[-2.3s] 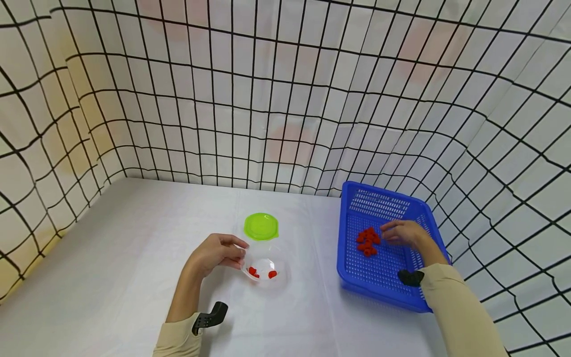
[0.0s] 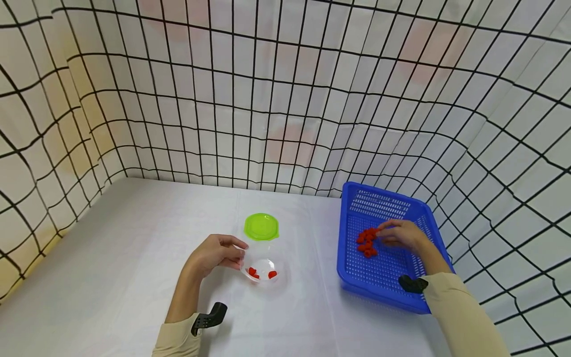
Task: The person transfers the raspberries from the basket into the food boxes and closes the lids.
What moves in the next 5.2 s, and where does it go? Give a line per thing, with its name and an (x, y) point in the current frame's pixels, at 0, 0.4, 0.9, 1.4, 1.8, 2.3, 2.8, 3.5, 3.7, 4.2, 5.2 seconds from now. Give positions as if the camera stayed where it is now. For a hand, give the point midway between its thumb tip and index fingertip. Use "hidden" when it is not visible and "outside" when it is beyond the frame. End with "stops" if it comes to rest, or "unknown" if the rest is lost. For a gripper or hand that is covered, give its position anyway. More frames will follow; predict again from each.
red raspberry: (376, 232) (362, 218) (317, 211) (279, 236) (268, 258) (264, 264) (263, 269) (263, 275) stops
right hand: (380, 231) (366, 219) (322, 212) (284, 237) (272, 258) (270, 264) (270, 266) (278, 248) (295, 224) (352, 190) (381, 221)

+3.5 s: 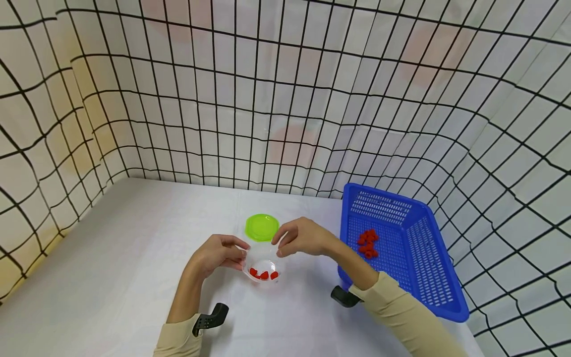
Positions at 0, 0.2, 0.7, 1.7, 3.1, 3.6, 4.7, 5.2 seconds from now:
red raspberry: (373, 237) (373, 237) (373, 237) (373, 237) (374, 237) (375, 237) (372, 231) (364, 218)
right hand: (279, 249) (296, 225) (354, 192) (383, 223) (380, 236) (381, 236) (378, 229) (369, 216)

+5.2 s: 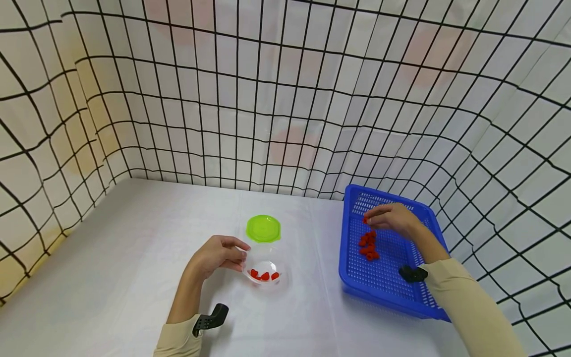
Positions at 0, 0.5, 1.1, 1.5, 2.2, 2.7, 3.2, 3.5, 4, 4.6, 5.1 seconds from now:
red raspberry: (365, 219) (345, 209) (302, 225) (286, 244) (272, 264) (269, 269) (268, 272) (262, 271) stops
right hand: (370, 218) (349, 209) (307, 223) (290, 242) (276, 261) (273, 267) (273, 269) (272, 269) (273, 259) (304, 212) (343, 201)

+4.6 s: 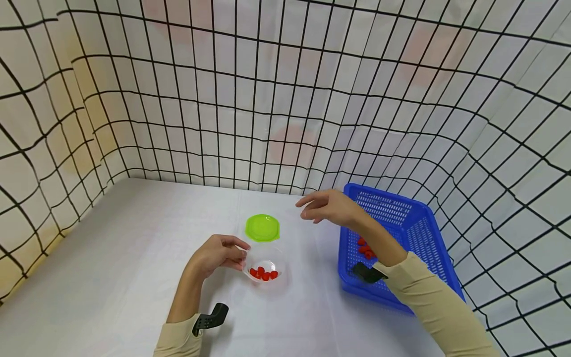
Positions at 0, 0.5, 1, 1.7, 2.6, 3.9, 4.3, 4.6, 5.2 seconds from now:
red raspberry: (371, 232) (371, 232) (371, 232) (371, 232) (371, 232) (376, 226) (367, 213) (354, 201) (297, 222)
right hand: (303, 211) (341, 200) (366, 209) (381, 222) (377, 230) (380, 227) (371, 213) (356, 202) (300, 222)

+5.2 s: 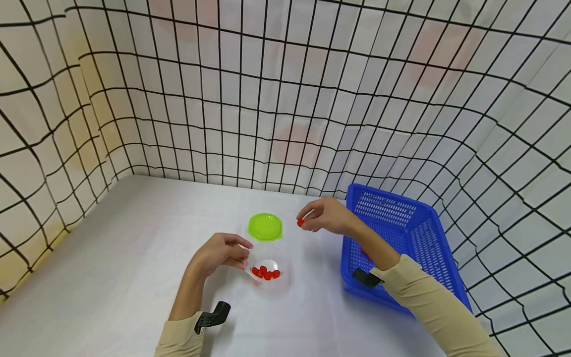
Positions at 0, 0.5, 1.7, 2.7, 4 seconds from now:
red raspberry: (301, 222) (277, 250) (273, 275) stops
right hand: (303, 222) (280, 251) (278, 269) (306, 223) (381, 222)

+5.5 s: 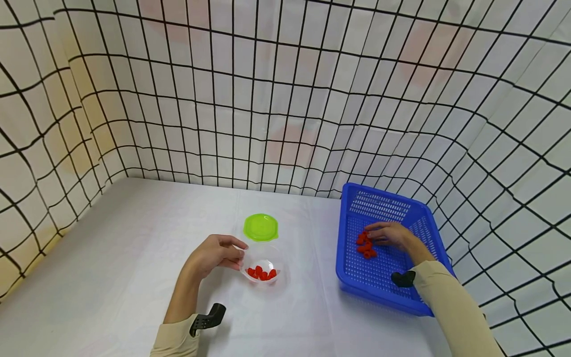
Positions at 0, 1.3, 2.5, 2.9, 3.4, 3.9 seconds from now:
red raspberry: (365, 234) (366, 233) (352, 209) (327, 208) (292, 228) (270, 250)
right hand: (370, 233) (371, 232) (358, 208) (332, 207) (295, 226) (274, 248)

